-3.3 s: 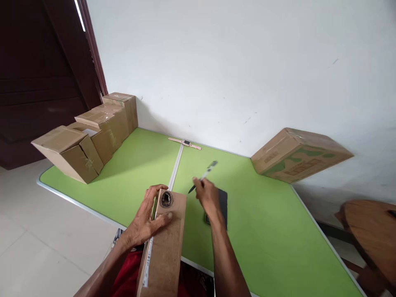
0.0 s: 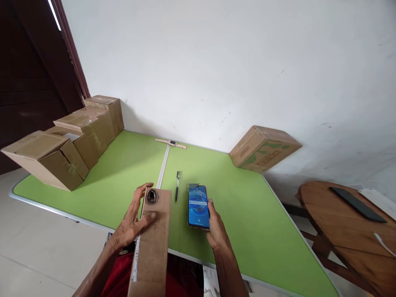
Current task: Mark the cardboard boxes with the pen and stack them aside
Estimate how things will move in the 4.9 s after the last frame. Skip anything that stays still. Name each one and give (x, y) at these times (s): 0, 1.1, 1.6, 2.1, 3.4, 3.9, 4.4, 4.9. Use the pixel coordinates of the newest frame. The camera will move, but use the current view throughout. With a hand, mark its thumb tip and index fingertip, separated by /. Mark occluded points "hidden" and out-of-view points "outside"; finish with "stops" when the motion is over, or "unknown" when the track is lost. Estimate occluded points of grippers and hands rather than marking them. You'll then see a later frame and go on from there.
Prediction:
narrow cardboard box with white tape strip and round hole: (152, 243) (145, 246) (263, 219) (310, 219) (284, 154) (280, 156) (275, 157) (267, 160)
taped cardboard box with torn corner: (46, 160) (46, 160) (46, 160) (46, 160) (46, 160) (46, 160) (63, 168) (112, 171)
right hand: (208, 196)/(199, 201) (156, 257)/(160, 225) (219, 227)/(211, 210) (330, 228)/(293, 213) (266, 176)/(271, 177) unknown

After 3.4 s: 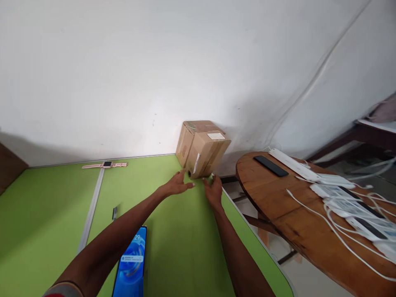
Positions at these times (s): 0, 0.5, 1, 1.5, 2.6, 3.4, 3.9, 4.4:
narrow cardboard box with white tape strip and round hole: (208, 154) (202, 162) (192, 174) (172, 199) stops
taped cardboard box with torn corner: hidden hidden outside outside (39, 264) outside (43, 295) outside
left hand: (197, 185)/(193, 174) outside outside outside outside unknown

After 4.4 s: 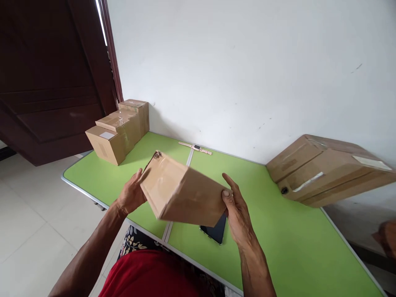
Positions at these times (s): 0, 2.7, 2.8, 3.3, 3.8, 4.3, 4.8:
taped cardboard box with torn corner: (183, 191) (184, 204) (184, 202) (172, 187) (173, 190) (189, 194) (182, 202)
left hand: (144, 168)/(159, 172) (146, 196)/(170, 168) (147, 186)/(168, 170) (151, 158)/(150, 175) (157, 162)/(158, 177) (164, 168)/(163, 182) (171, 210)/(172, 164)
right hand: (224, 188)/(223, 174) (210, 198)/(186, 198) (212, 196)/(188, 194) unknown

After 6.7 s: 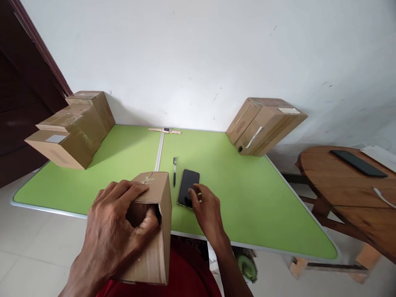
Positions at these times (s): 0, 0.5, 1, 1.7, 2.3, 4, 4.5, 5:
black and clear pen: (174, 172) (173, 169) (221, 212) (208, 217) (178, 162) (169, 167) stops
smartphone: (187, 188) (187, 188) (187, 188) (187, 188) (187, 188) (215, 203) (171, 231) (174, 235)
taped cardboard box with torn corner: (147, 227) (136, 226) (138, 222) (148, 218) (141, 219) (142, 224) (130, 231) (133, 232)
left hand: (146, 205)/(151, 192) (148, 206)/(145, 177) (136, 197)/(145, 178) (146, 193)/(150, 183) (137, 191)/(142, 178) (137, 190)/(143, 180) (132, 187)/(140, 185) (132, 190)/(144, 188)
right hand: (188, 187)/(188, 189) (174, 160)/(174, 165) (192, 195)/(187, 190) (175, 204)/(168, 198) (172, 165)/(174, 175) (228, 198)/(202, 197) (190, 209)/(144, 229) (194, 211)/(147, 244)

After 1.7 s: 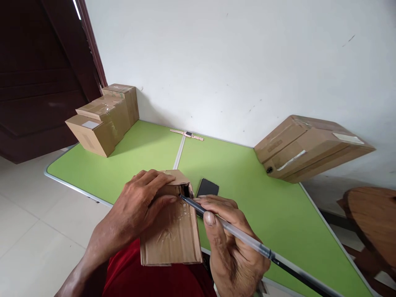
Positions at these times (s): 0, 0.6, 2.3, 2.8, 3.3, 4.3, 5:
black and clear pen: (247, 239) (200, 169) (188, 172) stops
smartphone: (207, 191) (207, 191) (247, 223) (198, 241) (201, 247) (210, 198) (209, 201)
taped cardboard box with torn corner: (171, 219) (167, 220) (167, 228) (154, 232) (158, 234) (167, 232) (162, 234)
left hand: (173, 194)/(177, 185) (165, 190)/(170, 178) (166, 189)/(171, 180) (162, 186)/(167, 185) (162, 188)/(170, 188) (152, 189)/(163, 187) (150, 193)/(162, 190)
right hand: (204, 214)/(200, 207) (194, 171)/(193, 180) (267, 223)/(230, 213) (225, 224)/(171, 231) (228, 228)/(173, 247) (219, 194)/(208, 192) (228, 213)/(223, 215)

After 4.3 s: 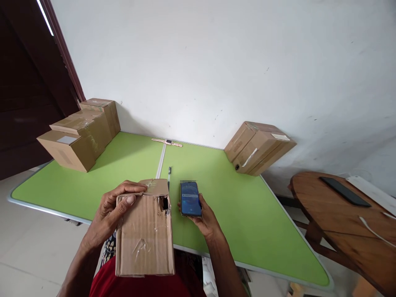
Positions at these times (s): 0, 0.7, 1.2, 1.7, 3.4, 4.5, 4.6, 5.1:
taped cardboard box with torn corner: (145, 229) (143, 231) (166, 242) (243, 249) (227, 162) stops
small printed cardboard box with white label: (67, 151) (67, 151) (67, 151) (67, 151) (67, 151) (112, 166) (115, 169) (147, 188)
left hand: (132, 195)/(143, 192) (131, 198)/(142, 195) (110, 207)/(131, 187) unknown
right hand: (197, 193)/(188, 194) (204, 208)/(201, 212) (193, 219)/(178, 214) (270, 255)/(248, 212) unknown

